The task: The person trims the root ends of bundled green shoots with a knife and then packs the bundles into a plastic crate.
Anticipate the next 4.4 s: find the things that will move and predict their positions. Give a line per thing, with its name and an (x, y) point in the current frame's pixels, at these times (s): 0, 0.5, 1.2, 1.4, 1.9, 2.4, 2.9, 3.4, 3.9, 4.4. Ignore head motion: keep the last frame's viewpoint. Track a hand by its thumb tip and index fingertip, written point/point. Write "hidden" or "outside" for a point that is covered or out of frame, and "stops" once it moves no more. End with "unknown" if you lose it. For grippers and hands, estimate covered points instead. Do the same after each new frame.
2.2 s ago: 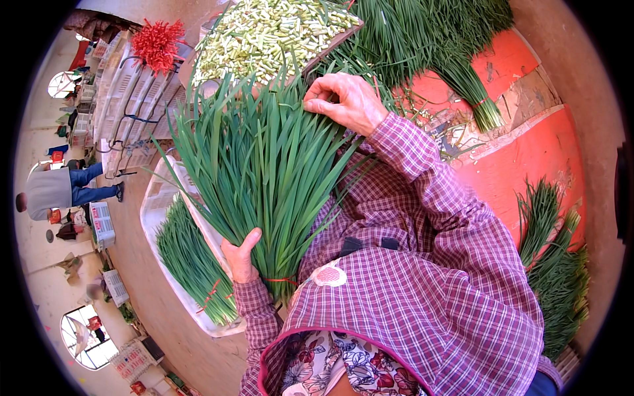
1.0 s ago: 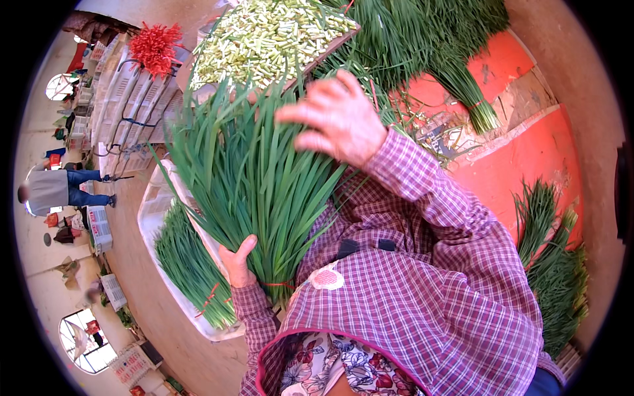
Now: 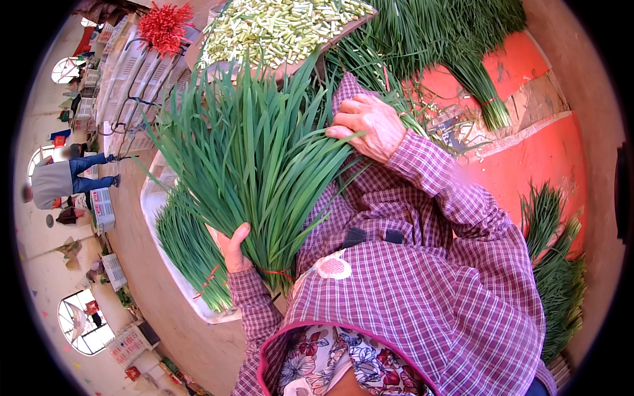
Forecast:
bundle of green shoots with red tie: (256, 178) (265, 172) (278, 168) (274, 168) (275, 168) (275, 168) (275, 164) stops
left hand: (244, 227)/(228, 204) (259, 220)/(204, 202) (306, 217)/(294, 194) (306, 217)/(295, 194) (306, 217)/(294, 192) (307, 216)/(294, 192) (308, 216)/(297, 191) stops
right hand: (332, 137)/(337, 129) (352, 158)/(347, 148) (377, 121)/(376, 111) (330, 136)/(331, 130) (327, 142)/(327, 135) (328, 145)/(326, 138) (323, 136)/(328, 131) (344, 89)/(344, 85) (335, 98)/(335, 99) (316, 119)/(328, 115)

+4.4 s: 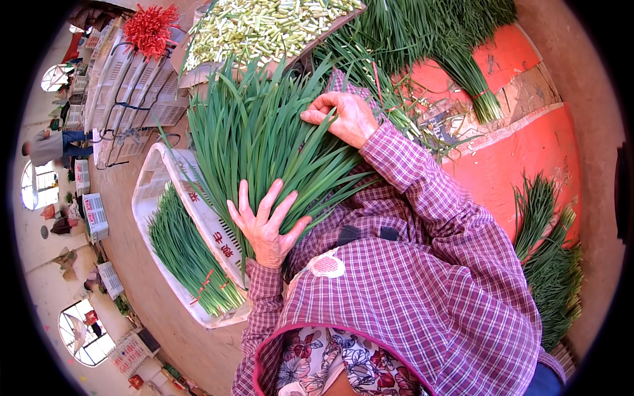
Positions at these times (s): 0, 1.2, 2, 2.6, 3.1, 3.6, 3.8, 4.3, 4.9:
bundle of green shoots with red tie: (267, 160) hidden hidden (256, 164) (300, 193) (279, 192) (233, 182) (134, 212) (162, 176)
right hand: (305, 118)/(318, 114) (301, 95)/(305, 88) (293, 97)/(296, 83) (256, 151)/(232, 125) (255, 185)/(274, 167) (284, 175)/(277, 143) (253, 155)/(245, 118) (136, 176)/(131, 167) (173, 203)/(166, 133)

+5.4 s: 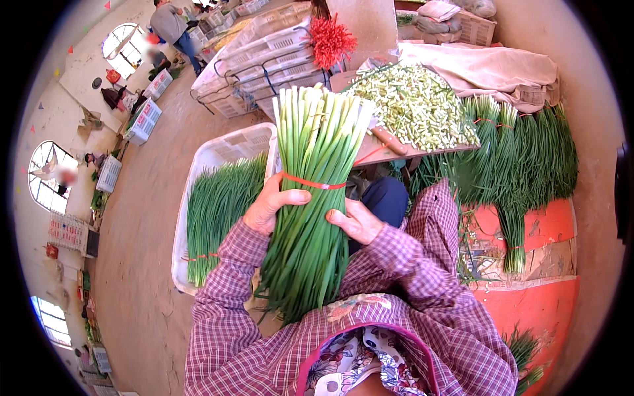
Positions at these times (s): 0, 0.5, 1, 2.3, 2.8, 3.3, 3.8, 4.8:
bundle of green shoots with red tie: (312, 203) (324, 212) (322, 212) (339, 220) (357, 225) (359, 221) (308, 205) (317, 162)
knife with wooden handle: (381, 135) (381, 135) (381, 135) (381, 135) (381, 135) (381, 135) (381, 135) (391, 101)
left hand: (305, 197)/(310, 170) (333, 211)/(322, 175) (329, 209)/(316, 177) (356, 209)/(337, 182) (375, 218)/(355, 187) (376, 215)/(357, 182) (312, 187)/(309, 165) (330, 146)/(339, 135)
right hand: (327, 213)/(314, 197) (348, 152)/(360, 149) (343, 156)/(357, 150) (350, 147)/(354, 139) (385, 174)/(395, 163) (429, 120)/(435, 117) (486, 144)/(489, 128) (410, 151)/(415, 150)

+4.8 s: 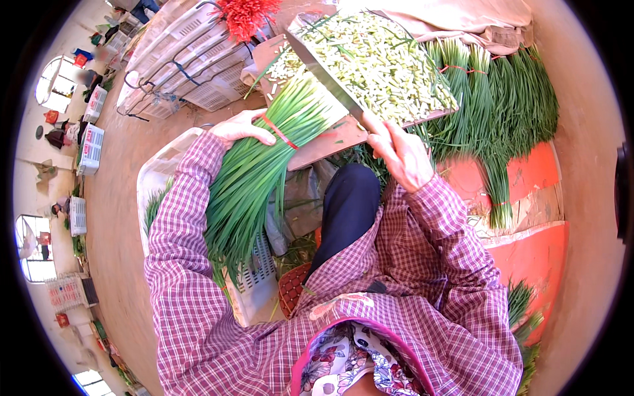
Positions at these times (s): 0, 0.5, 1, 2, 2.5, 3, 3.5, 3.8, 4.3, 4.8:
bundle of green shoots with red tie: (260, 163) (251, 140) (244, 140) (242, 140) (243, 137) (243, 133) (265, 155) (258, 159) (281, 169) (175, 205)
knife with wooden handle: (335, 87) (326, 86) (339, 97) (334, 96) (337, 99) (327, 92) (319, 86) (317, 93) (326, 140) (326, 140)
left hand: (270, 142)/(280, 119) (314, 125)/(284, 80) (312, 122)/(289, 88) (312, 124)/(290, 89) (308, 120)/(286, 89) (309, 119)/(289, 88) (291, 122)/(269, 77) (272, 140)/(262, 101) (276, 143)/(256, 102) (175, 222)/(179, 165)
right hand: (372, 136)/(378, 129) (354, 129)/(360, 117) (373, 151)/(381, 134) (363, 128)/(375, 122) (356, 127)/(367, 121) (330, 116)/(330, 108) (326, 106)/(328, 93) (330, 110)/(340, 94) (278, 147)/(299, 108) (202, 255)/(172, 198)

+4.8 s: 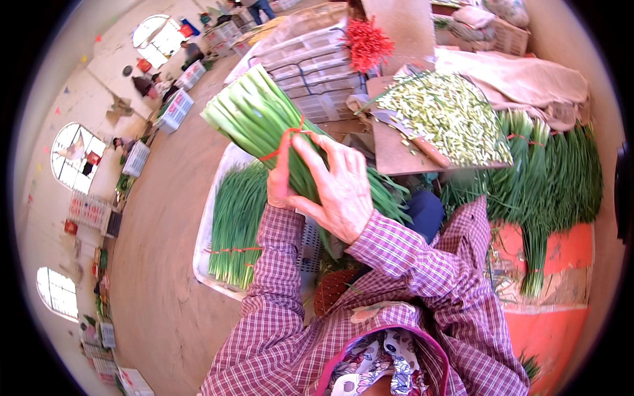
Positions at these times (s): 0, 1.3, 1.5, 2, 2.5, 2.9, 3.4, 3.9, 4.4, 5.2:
bundle of green shoots with red tie: (292, 153) (315, 197) (316, 200) (319, 204) (322, 206) (324, 206) (322, 204) (325, 206) (322, 204) (329, 202)
left hand: (282, 168)/(299, 132) (270, 186)/(311, 156) (272, 188)/(314, 159) (276, 195)/(319, 167) (287, 191)/(322, 172) (295, 197)/(326, 175) (293, 200)/(322, 176) (292, 193)/(322, 175) (292, 197)/(316, 175) (322, 197)/(320, 162)
right hand: (295, 201)/(305, 139) (302, 119)/(316, 99) (307, 117)/(320, 105) (327, 141)/(325, 134) (333, 156)/(332, 147) (340, 156)/(346, 148) (351, 163)/(355, 161) (338, 166)/(342, 155) (405, 90)/(409, 91) (341, 120)/(347, 111)

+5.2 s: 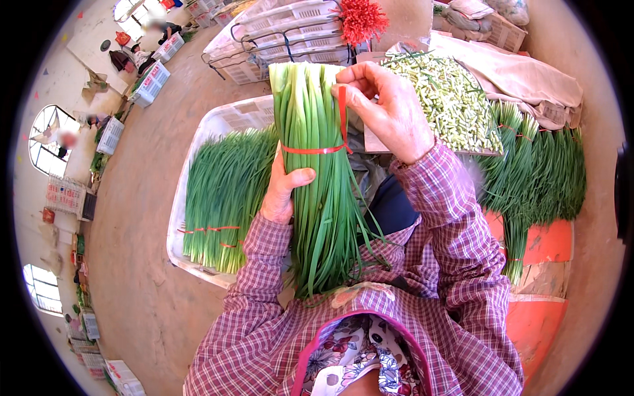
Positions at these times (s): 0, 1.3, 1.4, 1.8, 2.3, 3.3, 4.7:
bundle of green shoots with red tie: (317, 178) (322, 182) (323, 183) (329, 184) (333, 187) (351, 174) (295, 124)
single green shoot: hidden (346, 103) (347, 104) (363, 110) (378, 78) hidden hidden
left hand: (310, 173)/(307, 134) (307, 179)/(305, 140) (310, 180)/(308, 140) (319, 182)/(317, 138) (320, 189)/(318, 145) (375, 188)/(330, 124) (143, 143)/(133, 112)
right hand: (340, 88)/(345, 79) (345, 101)/(342, 94) (345, 107)/(344, 91) (354, 112)/(350, 78) (410, 18)/outside (367, 98)/(383, 60) (303, 168)/(336, 107)

